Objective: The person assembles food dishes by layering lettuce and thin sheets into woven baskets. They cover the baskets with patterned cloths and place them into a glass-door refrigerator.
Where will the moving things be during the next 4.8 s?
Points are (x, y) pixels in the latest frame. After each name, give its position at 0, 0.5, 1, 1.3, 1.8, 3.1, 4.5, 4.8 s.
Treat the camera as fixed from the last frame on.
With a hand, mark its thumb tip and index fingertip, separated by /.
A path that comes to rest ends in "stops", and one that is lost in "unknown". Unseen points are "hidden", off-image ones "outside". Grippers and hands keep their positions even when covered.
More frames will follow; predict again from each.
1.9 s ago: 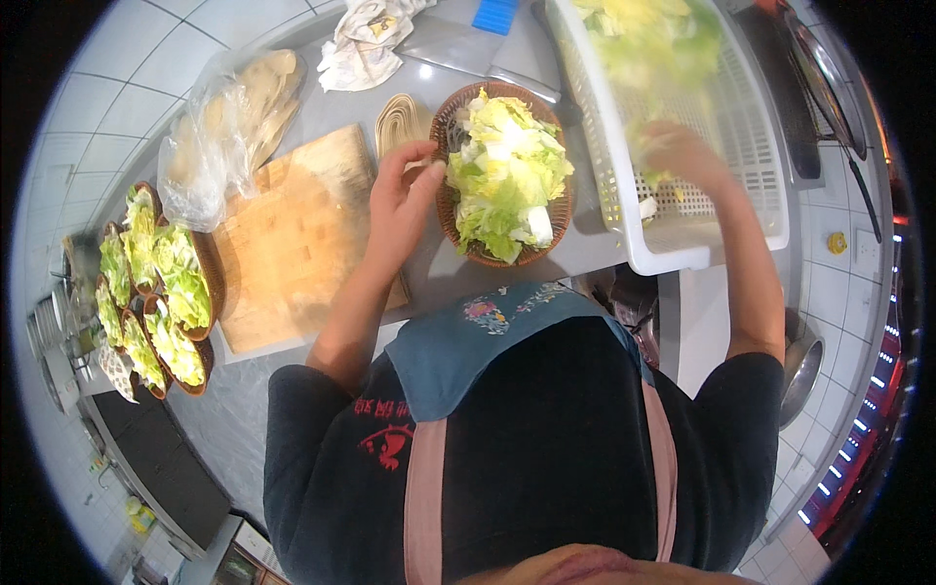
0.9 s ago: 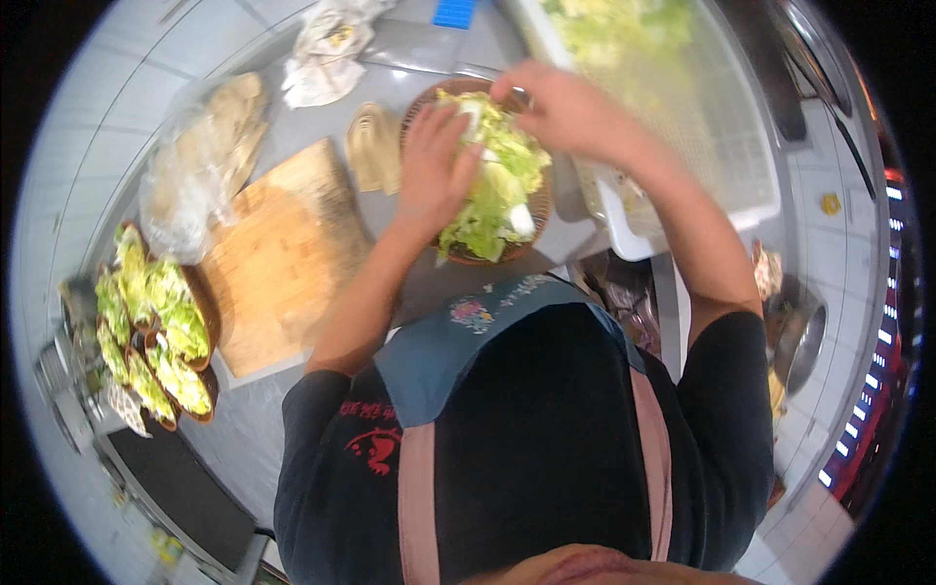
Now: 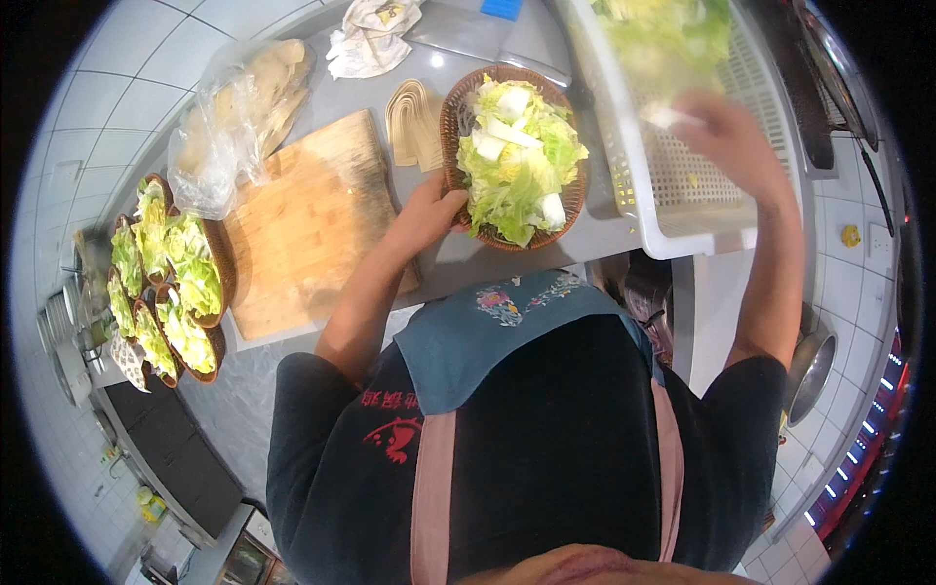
oval woven basket of lettuce: (513, 158) (460, 176) (313, 229) stops
small white lettuce stem piece: (665, 116) (495, 95) (543, 45) hidden hidden hidden hidden hidden
green lettuce leaf: hidden hidden hidden (327, 215) (645, 46) (583, 20) stops
left hand: (464, 192)/(470, 183) (406, 218)/(416, 199) (299, 271)/(304, 248) (296, 270)/(301, 246) (267, 261)/(262, 238) (314, 253)/(265, 202) (312, 290)/(296, 288) (315, 277)/(302, 277)
right hand: (681, 128)/(681, 120) (533, 104)/(530, 88) (546, 77)/(539, 14) (368, 201)/(328, 190) (652, 69)/(655, 31) (384, 278)/(362, 260) (373, 273)/(366, 259) (370, 269)/(352, 258)

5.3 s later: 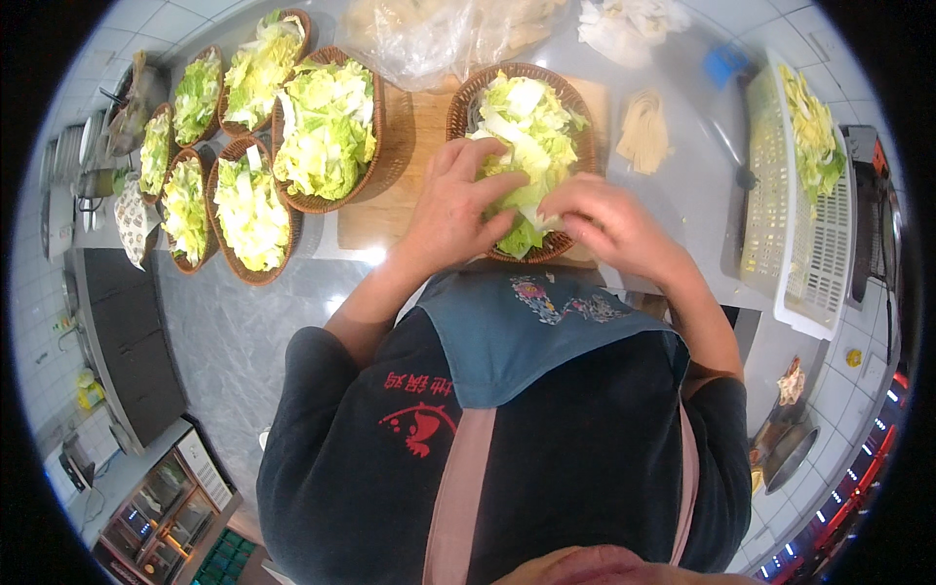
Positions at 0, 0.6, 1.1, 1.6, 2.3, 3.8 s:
left hand: (510, 210)/(522, 174) (461, 238)/(460, 214) (482, 218)/(484, 212) (450, 144)/(446, 136) (508, 119)/(492, 80) (463, 135)/(456, 106)
right hand: (562, 221)/(551, 208) (554, 153)/(560, 140) (552, 205)/(561, 186) (564, 197)/(572, 188) (533, 111)/(537, 83) (596, 164)/(583, 145)

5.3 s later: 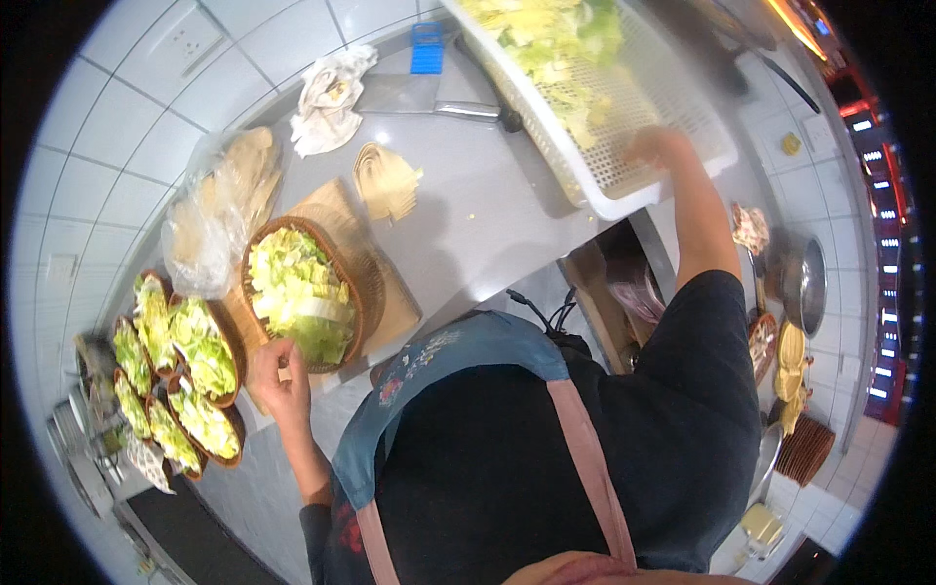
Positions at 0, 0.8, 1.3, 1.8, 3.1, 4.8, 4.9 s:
long white lettuce stalk: hidden (350, 344) (302, 304) (295, 302) (305, 301) stops
left hand: (296, 346)/(292, 342) (336, 357)/(336, 331) (299, 317)/(293, 315) (278, 310)/(283, 302) (295, 313)/(290, 309) (286, 327)/(285, 328) (287, 332)/(286, 333)
right hand: (631, 152)/(643, 151) (371, 334)/(357, 326) (312, 309)/(316, 299) (314, 294)/(310, 289) (324, 300)/(324, 284) (537, 102)/(549, 91) (533, 100)/(544, 90)

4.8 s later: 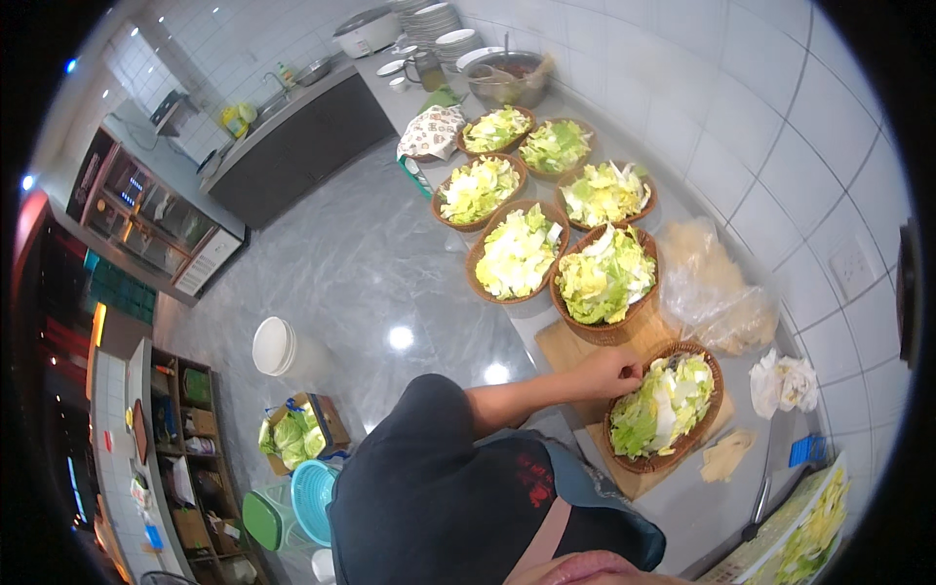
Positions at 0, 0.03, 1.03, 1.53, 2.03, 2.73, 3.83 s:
left hand: (637, 384)/(633, 379) (632, 385)/(629, 380) (360, 243)/(362, 240) (307, 355)/(305, 357) (291, 197)/(291, 201) (319, 148)/(320, 151) (365, 57)/(374, 57)
right hand: (758, 529)/(764, 534) (761, 526)/(766, 531) (486, 128)/(487, 132) (324, 138)/(326, 139) (320, 120)/(322, 119) (345, 83)/(347, 82) (375, 78)/(380, 73)

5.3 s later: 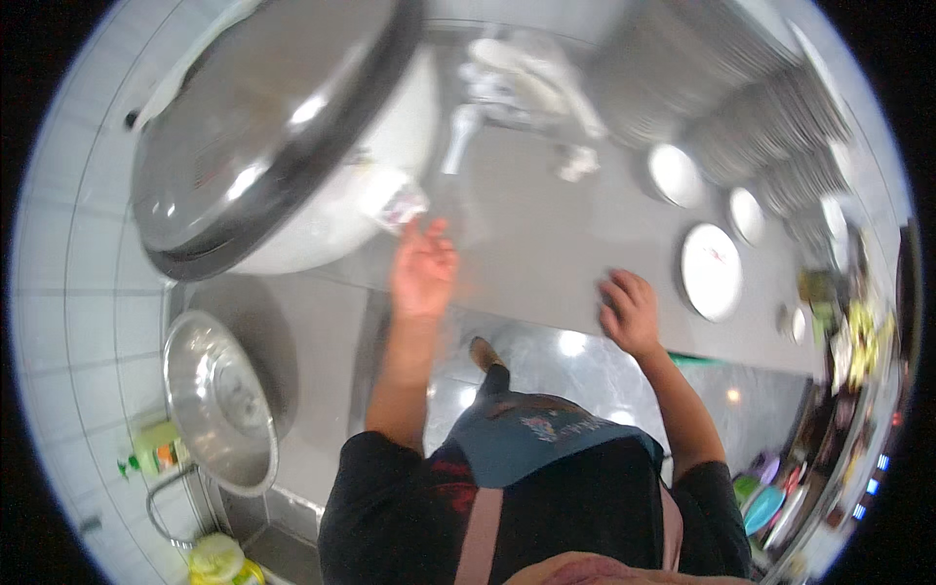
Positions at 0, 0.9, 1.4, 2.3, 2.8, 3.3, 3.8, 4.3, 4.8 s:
left hand: (416, 239)/(415, 216) (734, 403)/(732, 398) (791, 440)/(789, 434) (824, 428)/(823, 423) (854, 407)/(855, 400) (865, 344)/(860, 339) stops
right hand: (607, 307)/(606, 285) (707, 468)/(708, 460) (665, 527)/(662, 527) (773, 477)/(771, 476) (784, 479)/(781, 479) (834, 433)/(833, 432) (883, 384)/(882, 381) (888, 335)/(888, 331) (883, 324)/(884, 321)

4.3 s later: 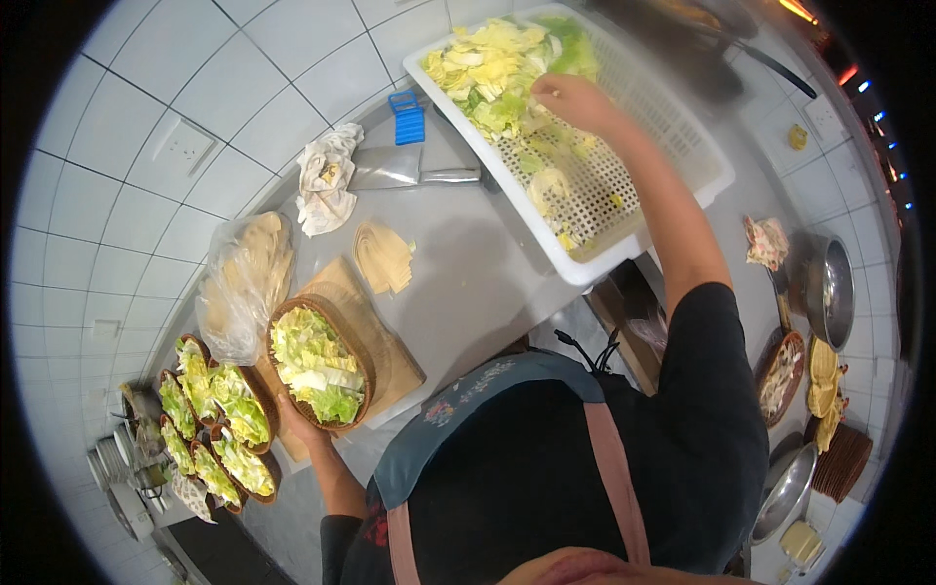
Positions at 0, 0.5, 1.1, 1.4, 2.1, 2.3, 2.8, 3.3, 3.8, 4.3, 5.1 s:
pale green lettuce leaf with white stem: hidden hidden (568, 97) (590, 124) (349, 343) (339, 357) (333, 328) (335, 355) stops
left hand: (280, 397)/(292, 379) (284, 398)/(289, 389) (296, 391)/(301, 381) (304, 384)/(307, 374) (304, 380)/(311, 370) (303, 382)/(304, 370) (329, 378)/(281, 373) (296, 385)/(281, 376) (307, 380)/(306, 372) (315, 387)/(311, 379) (302, 399)/(303, 391)
right hand: (541, 98)/(534, 89) (522, 94)/(517, 86) (568, 95)/(567, 88) (568, 124)/(574, 113) (315, 358)/(309, 353) (314, 373)/(308, 364) (304, 331)/(294, 319) (306, 362)/(296, 356) (468, 115)/(467, 98) (548, 187)/(545, 186) (550, 148)/(531, 137)

